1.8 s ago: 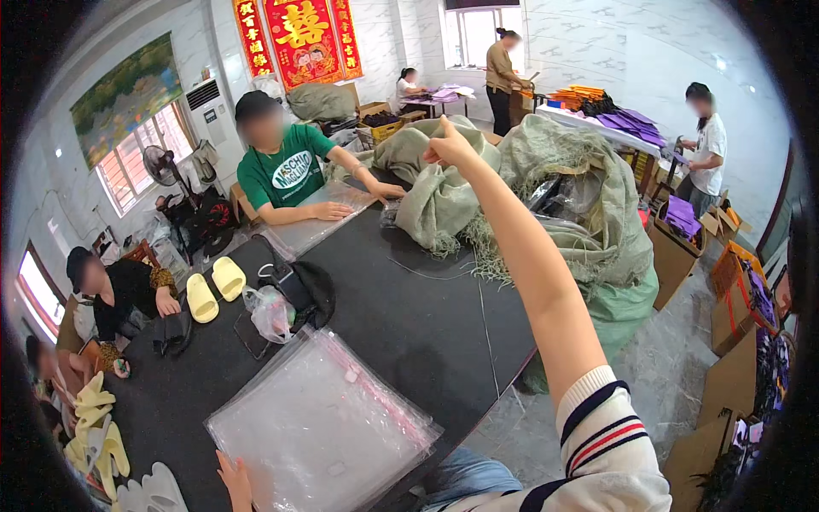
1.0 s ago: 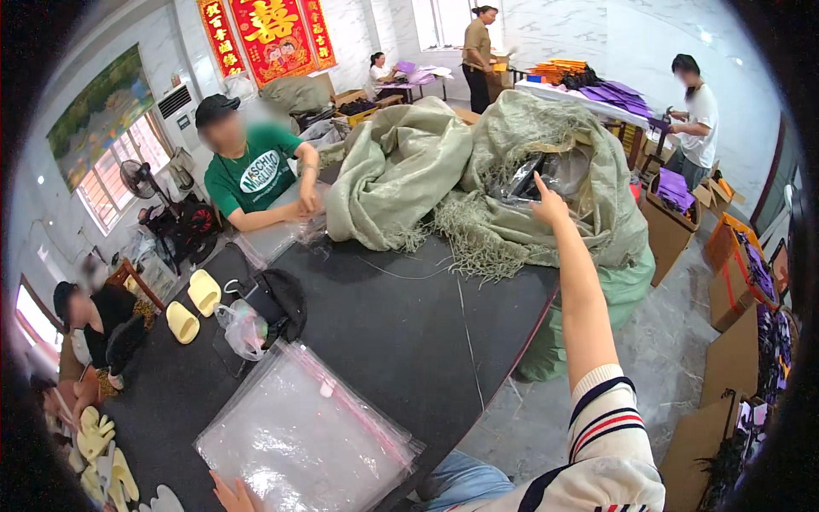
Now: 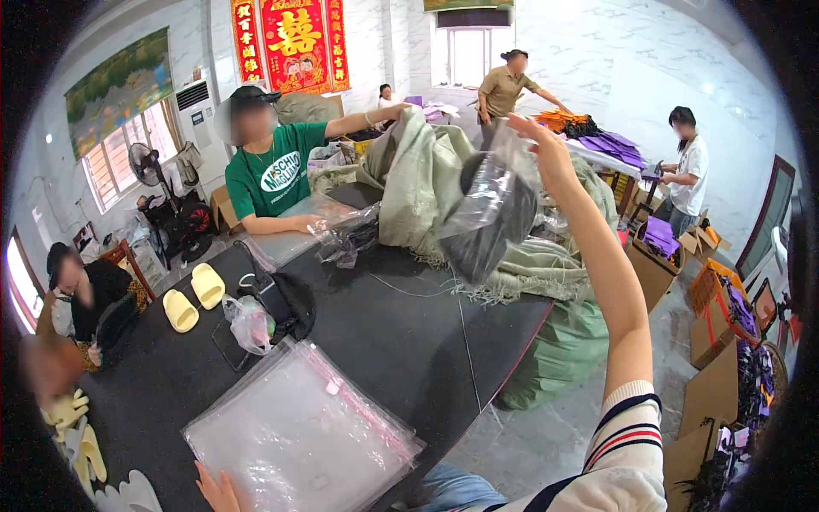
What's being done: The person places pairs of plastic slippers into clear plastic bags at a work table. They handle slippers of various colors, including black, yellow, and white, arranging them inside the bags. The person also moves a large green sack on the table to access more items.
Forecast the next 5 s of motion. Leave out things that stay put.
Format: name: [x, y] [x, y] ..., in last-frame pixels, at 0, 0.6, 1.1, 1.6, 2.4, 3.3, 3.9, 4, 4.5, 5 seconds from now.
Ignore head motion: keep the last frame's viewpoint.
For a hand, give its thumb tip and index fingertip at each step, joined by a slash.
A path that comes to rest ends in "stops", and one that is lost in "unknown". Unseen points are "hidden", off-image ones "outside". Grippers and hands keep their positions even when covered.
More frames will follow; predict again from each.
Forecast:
pair of black slippers: [489, 215] [220, 392] [297, 440] [298, 439] [299, 438] [284, 460] [276, 461] [274, 459] [284, 463] [288, 461]
clear plastic zip bag: [490, 205] [222, 373] [311, 419] [309, 421] [307, 423] [294, 447] [290, 450] [289, 449] [299, 451] [296, 445]
left hand: [223, 474]/[197, 461] [228, 478]/[202, 464] [225, 481]/[204, 461] [217, 463]/[201, 447] [234, 456]/[222, 441] [214, 456]/[197, 443] [206, 458]/[192, 444] stops
right hand: [529, 122]/[509, 118] [286, 242]/[259, 214] [352, 362]/[350, 344] [347, 409]/[337, 403] [364, 385]/[361, 382] [305, 404]/[294, 382] [321, 410]/[314, 423] [327, 416]/[314, 429] [320, 432]/[290, 423] [280, 478]/[267, 460]

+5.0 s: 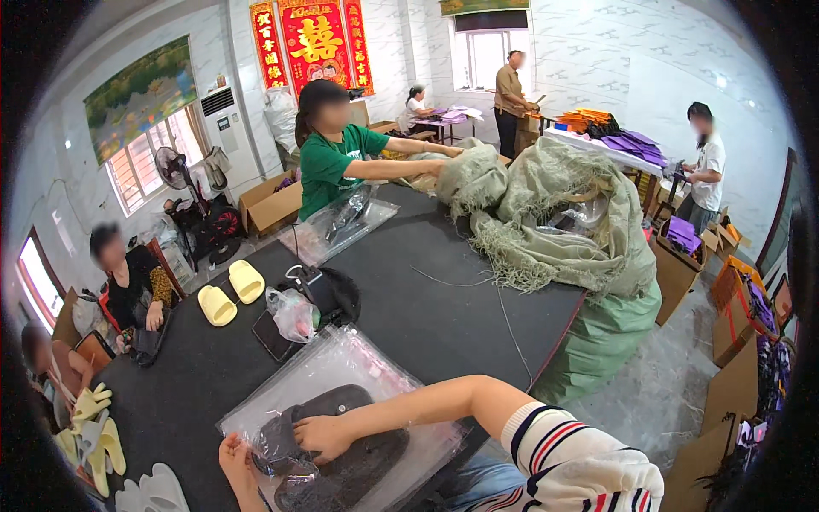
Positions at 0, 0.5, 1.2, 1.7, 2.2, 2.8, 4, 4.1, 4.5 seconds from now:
pair of black slippers: [333, 448] [378, 427] [352, 421] [449, 351] [461, 326] stops
clear plastic zip bag: [339, 433] [344, 430] [336, 434] [334, 442] [336, 440] [341, 439] [356, 421] stops
left hand: [241, 444]/[234, 436] [257, 445]/[247, 435] [259, 452]/[240, 432] [260, 460]/[252, 440] [274, 464]/[259, 436] [258, 444]/[250, 431] [293, 443]/[269, 421] stops
right hand: [321, 467]/[308, 449] [372, 433]/[366, 420] [348, 427]/[352, 412] [449, 348]/[455, 338] [411, 341]/[411, 326] [397, 509]/[358, 499] outside/[350, 502] outside/[350, 500] [396, 484]/[359, 459]

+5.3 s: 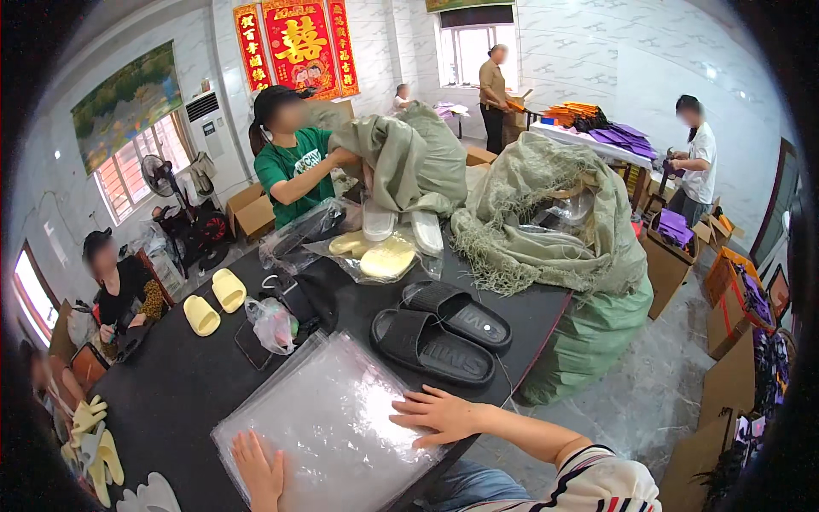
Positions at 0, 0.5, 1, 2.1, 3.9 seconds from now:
pair of black slippers: [442, 332] [442, 332] [442, 332] [315, 425] [279, 463]
left hand: [280, 456]/[249, 434] [248, 476]/[219, 459] [256, 482]/[224, 465] [260, 481]/[231, 464] [250, 482]/[251, 476]
right hand: [417, 442]/[393, 416] [405, 413]/[396, 382] [397, 420]/[384, 385] [315, 419]/[319, 404] [311, 403]/[308, 412]

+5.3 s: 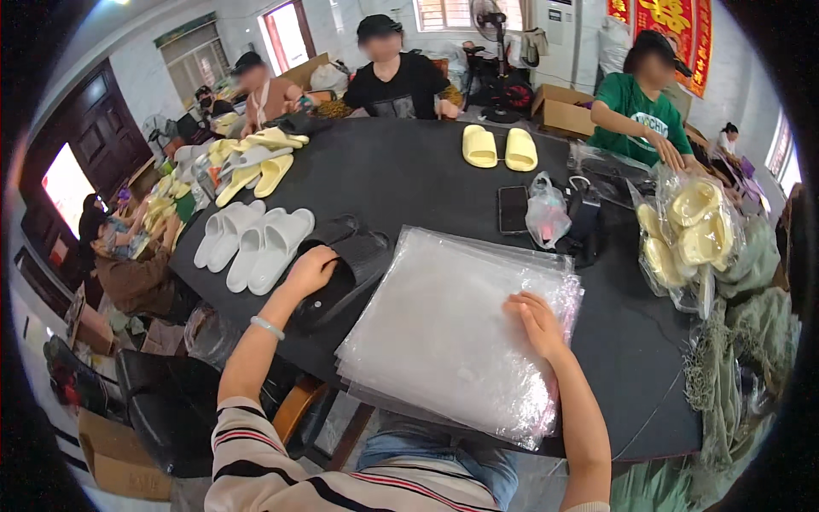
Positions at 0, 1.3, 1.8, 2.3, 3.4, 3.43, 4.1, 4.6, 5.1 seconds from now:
pair of black slippers: [340, 266] [301, 239] [324, 252] stops
pair of yellow slippers: [658, 246] [658, 246] [658, 246] [658, 246] [656, 344] [638, 342] [517, 353] [498, 344] [462, 333]
clear plastic zip bag: [658, 253] [658, 253] [658, 253] [658, 253] [651, 329] [633, 329] [489, 341] [489, 343] [478, 328]
left hand: [335, 264]/[336, 257] [292, 251]/[287, 245] [372, 299]/[370, 276] [390, 298]/[389, 272] [392, 301]/[393, 273] [390, 301]/[392, 274] [396, 303]/[395, 274] [382, 302]/[383, 273] [378, 280]/[387, 280]
right hand: [523, 307]/[511, 305] [556, 294]/[553, 280] [572, 285]/[578, 273] [635, 286]/[659, 276] [700, 275]/[700, 252] [674, 271]/[671, 248] [600, 318]/[601, 313] [517, 350]/[503, 318] [459, 331]/[454, 318]

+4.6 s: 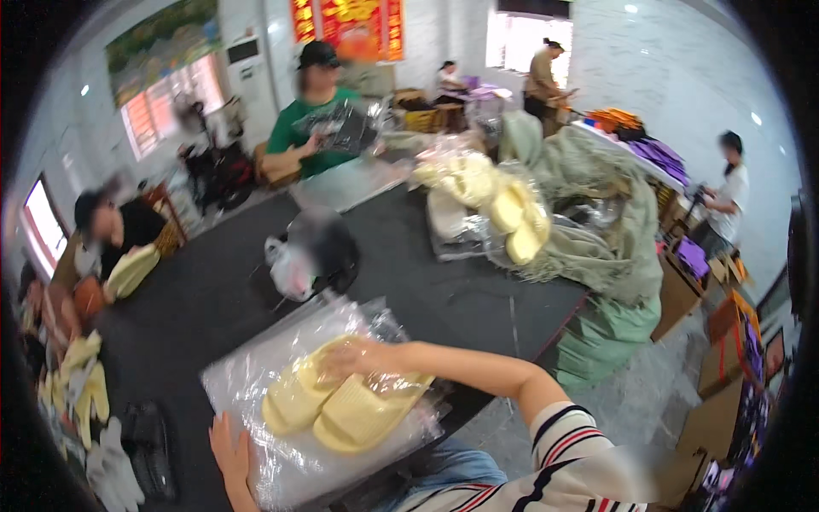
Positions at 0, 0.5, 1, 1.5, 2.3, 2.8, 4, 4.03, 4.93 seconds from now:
pair of yellow slippers: [343, 394] [310, 411] [314, 409] [314, 410] [346, 384] [437, 280] [310, 413] [310, 412] [253, 453]
clear plastic zip bag: [335, 399] [324, 394] [322, 388] [317, 390] [323, 384] [330, 393] [317, 405] stops
left hand: [245, 436]/[225, 413] [230, 420]/[237, 414] [203, 418]/[209, 408] [211, 387]/[207, 374] [227, 395]/[209, 378] [244, 399]/[220, 378] [228, 395]/[205, 384] [225, 396]/[202, 385] [246, 439]/[246, 436]
right hand: [362, 384]/[326, 374] [305, 411]/[293, 406] [306, 419]/[292, 410] [303, 419]/[291, 411] [345, 387]/[328, 382] [443, 290]/[441, 269] [315, 394]/[302, 389] [314, 381]/[303, 379] [327, 337]/[316, 330]

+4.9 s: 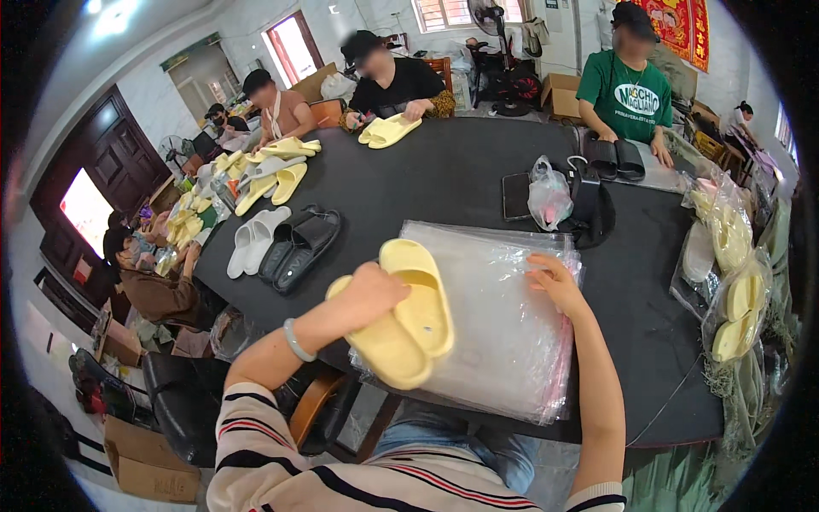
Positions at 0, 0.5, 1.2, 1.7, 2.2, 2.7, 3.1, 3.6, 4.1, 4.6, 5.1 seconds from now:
pair of yellow slippers: [394, 312] [344, 262] [302, 252] [278, 243] [253, 232] [345, 214] stops
left hand: [395, 298]/[397, 295] [333, 266]/[338, 257] [322, 289]/[315, 271] [314, 273]/[298, 262] [291, 255]/[278, 249] [373, 244]/[366, 221] [448, 267]/[447, 235] [437, 257]/[427, 230] unknown
right hand: [534, 272]/[528, 259] [535, 273]/[529, 262] [539, 274]/[533, 264] [540, 275]/[533, 265] [536, 278]/[531, 267] [527, 279]/[523, 257] [512, 292]/[514, 264] [510, 296]/[513, 268] [568, 273]/[571, 245] [723, 303]/[757, 309] [707, 299]/[711, 284]

